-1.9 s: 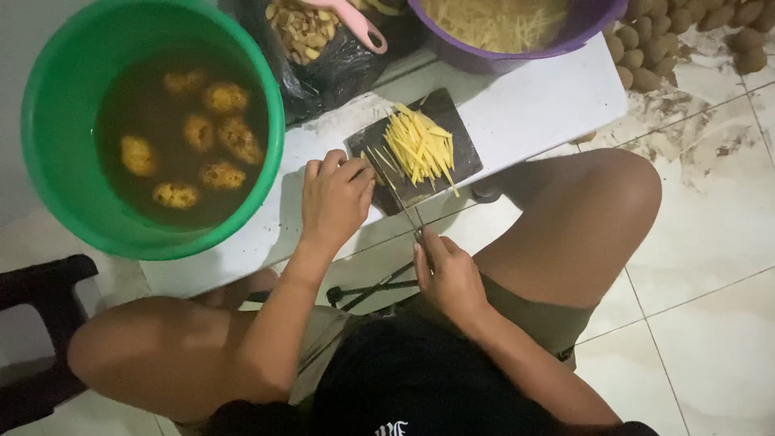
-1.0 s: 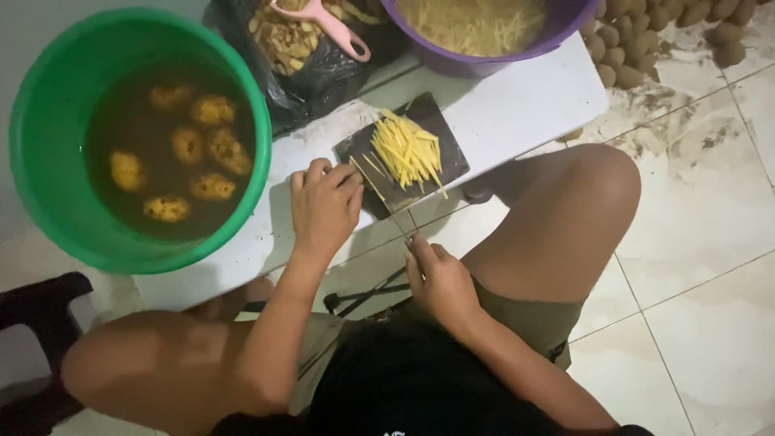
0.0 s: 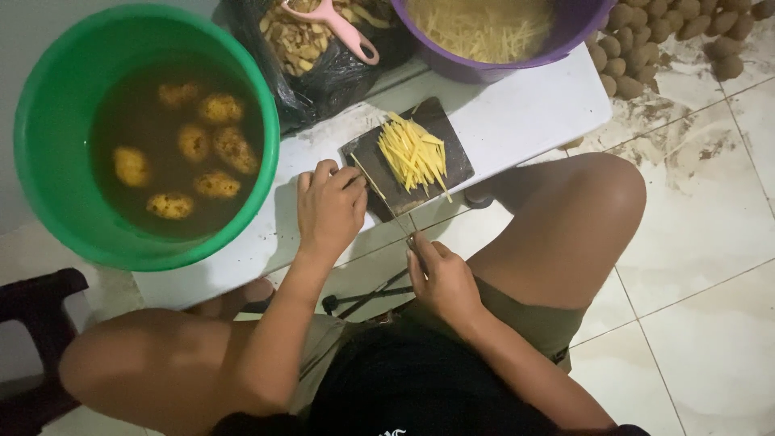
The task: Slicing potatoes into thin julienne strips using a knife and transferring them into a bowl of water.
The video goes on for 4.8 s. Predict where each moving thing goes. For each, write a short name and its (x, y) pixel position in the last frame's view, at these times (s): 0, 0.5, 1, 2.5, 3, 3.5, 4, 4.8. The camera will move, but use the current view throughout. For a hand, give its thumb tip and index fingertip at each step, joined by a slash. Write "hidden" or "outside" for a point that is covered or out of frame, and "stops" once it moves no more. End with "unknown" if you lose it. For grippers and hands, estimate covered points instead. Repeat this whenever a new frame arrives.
kitchen knife: (398, 220) (395, 218) (401, 218) (397, 221) (409, 216) (400, 221) (398, 221) (416, 217)
right hand: (413, 254)/(414, 239) (408, 248)/(410, 236) (414, 251)/(417, 237) (409, 251)/(412, 232) (420, 252)/(425, 237) (416, 254)/(417, 238) (414, 256)/(415, 238) (429, 255)/(434, 235)

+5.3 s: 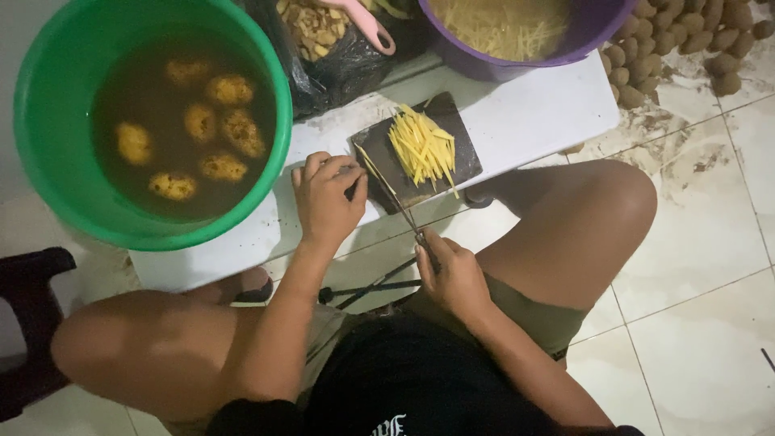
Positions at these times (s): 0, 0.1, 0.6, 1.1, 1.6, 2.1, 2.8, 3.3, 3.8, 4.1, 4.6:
kitchen knife: (406, 214) (405, 215) (405, 215) (405, 215) (417, 226) (427, 205) (428, 211) (450, 204) (435, 209) stops
yellow potato slice: (369, 168) (369, 169) (370, 168) (372, 169) (386, 181) (396, 160) hidden hidden hidden hidden hidden
left hand: (364, 173)/(364, 175) (364, 173)/(364, 175) (365, 175)/(363, 173) (366, 173)/(365, 173) (368, 171)/(366, 171) (400, 187)/(396, 169) (422, 177)/(408, 161) (405, 141)/(403, 121) (450, 138)/(457, 133) (458, 131)/(460, 131) (387, 149)/(388, 139)
right hand: (423, 249)/(422, 233) (421, 249)/(423, 232) (421, 250)/(423, 234) (418, 251)/(420, 236) (429, 265)/(435, 245) (440, 245)/(446, 225) (442, 249)/(445, 230) (467, 243)/(453, 229) (449, 251)/(454, 229) stops

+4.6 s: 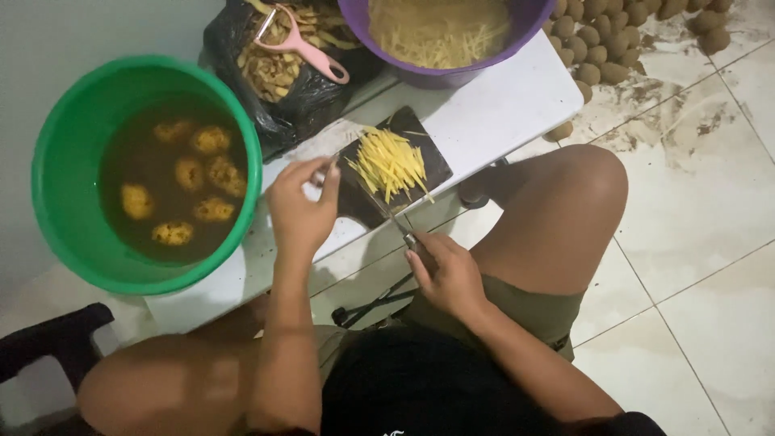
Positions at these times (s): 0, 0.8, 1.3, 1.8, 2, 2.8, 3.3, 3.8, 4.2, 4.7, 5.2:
kitchen knife: (395, 220) (386, 216) (389, 220) (385, 222) (383, 223) (382, 228) (383, 230) (388, 228) (385, 235) stops
small yellow potato piece: (322, 173) (326, 192) (336, 195) (346, 198) (347, 199) (349, 200) (344, 197) (346, 198) stops
left hand: (333, 172)/(333, 162) (318, 192)/(320, 187) (338, 191)/(337, 189) (346, 203)/(341, 200) (348, 200)/(346, 197) (348, 201)/(349, 196) (345, 201)/(343, 196) (344, 200)/(344, 196) (344, 203)/(344, 199) (342, 201)/(344, 196) (331, 203)/(334, 203)
right hand: (411, 255)/(413, 236) (413, 246)/(409, 234) (405, 246)/(410, 231) (404, 249)/(406, 234) (401, 252)/(403, 238) (401, 257)/(403, 241) (397, 262)/(400, 241) (406, 261)/(408, 243) (400, 263)/(404, 247) stops

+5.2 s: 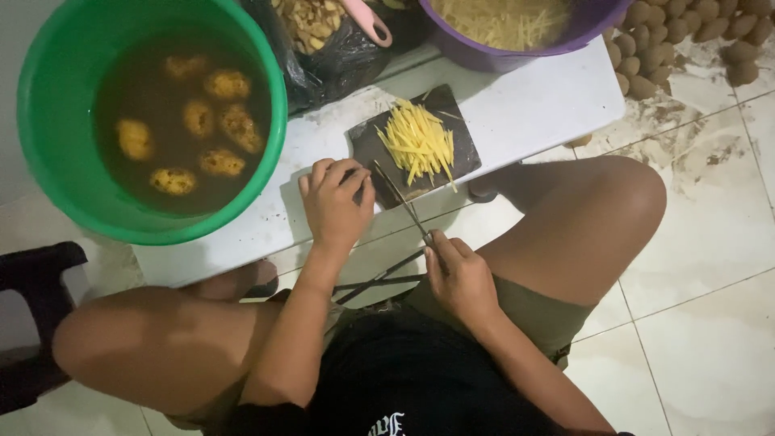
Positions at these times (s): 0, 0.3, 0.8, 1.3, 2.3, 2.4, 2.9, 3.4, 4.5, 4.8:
kitchen knife: (414, 218) (415, 216) (423, 207) (426, 205) (506, 184) (504, 185) (519, 183) (503, 183) (483, 187) (470, 195)
left hand: (367, 174)/(370, 175) (367, 174)/(369, 175) (404, 186)/(402, 168) (400, 151)/(395, 136) (457, 142)/(447, 133) (450, 129)/(448, 130) (456, 128)/(447, 123) (405, 131)/(406, 136) (401, 110)/(412, 118) (423, 126)/(427, 136)
right hand: (429, 250)/(431, 232) (430, 249)/(433, 229) (435, 245)/(442, 223) (440, 245)/(446, 222) (517, 221)/(504, 203) (515, 222)/(503, 204) (527, 218)/(519, 197) (512, 219)/(504, 200) (491, 226)/(486, 206) (482, 230)/(477, 213)

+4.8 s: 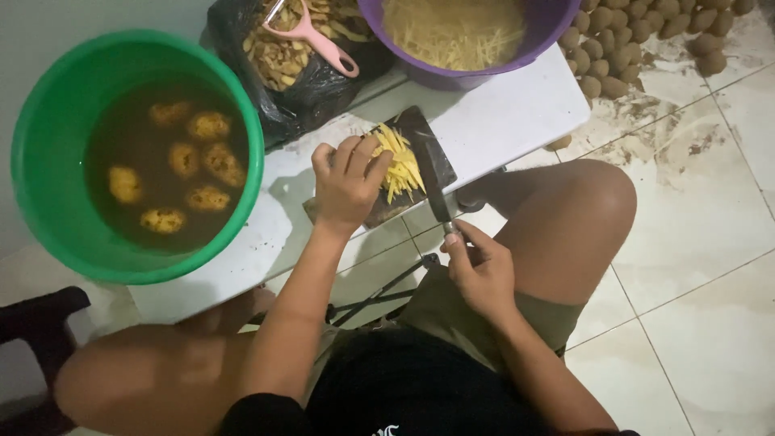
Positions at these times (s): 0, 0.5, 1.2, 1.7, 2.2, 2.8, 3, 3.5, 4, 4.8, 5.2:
kitchen knife: (440, 206) (424, 213) (429, 212) (387, 235) (398, 228) (387, 238) stops
tapered yellow potato slice: hidden (374, 156) (373, 163) (325, 187) (347, 196) (354, 194) stops
left hand: (384, 146)/(388, 155) (385, 162)/(369, 159) (365, 171)/(358, 173) (300, 186)/(303, 191) (333, 186)/(329, 189) (353, 206)/(351, 199) stops
right hand: (453, 239)/(449, 222) (438, 243)/(442, 228) (441, 242)/(442, 227) (407, 266)/(409, 249) (415, 255)/(417, 240) (401, 267)/(404, 250) (401, 269)/(402, 249) (394, 268)/(397, 248) stops

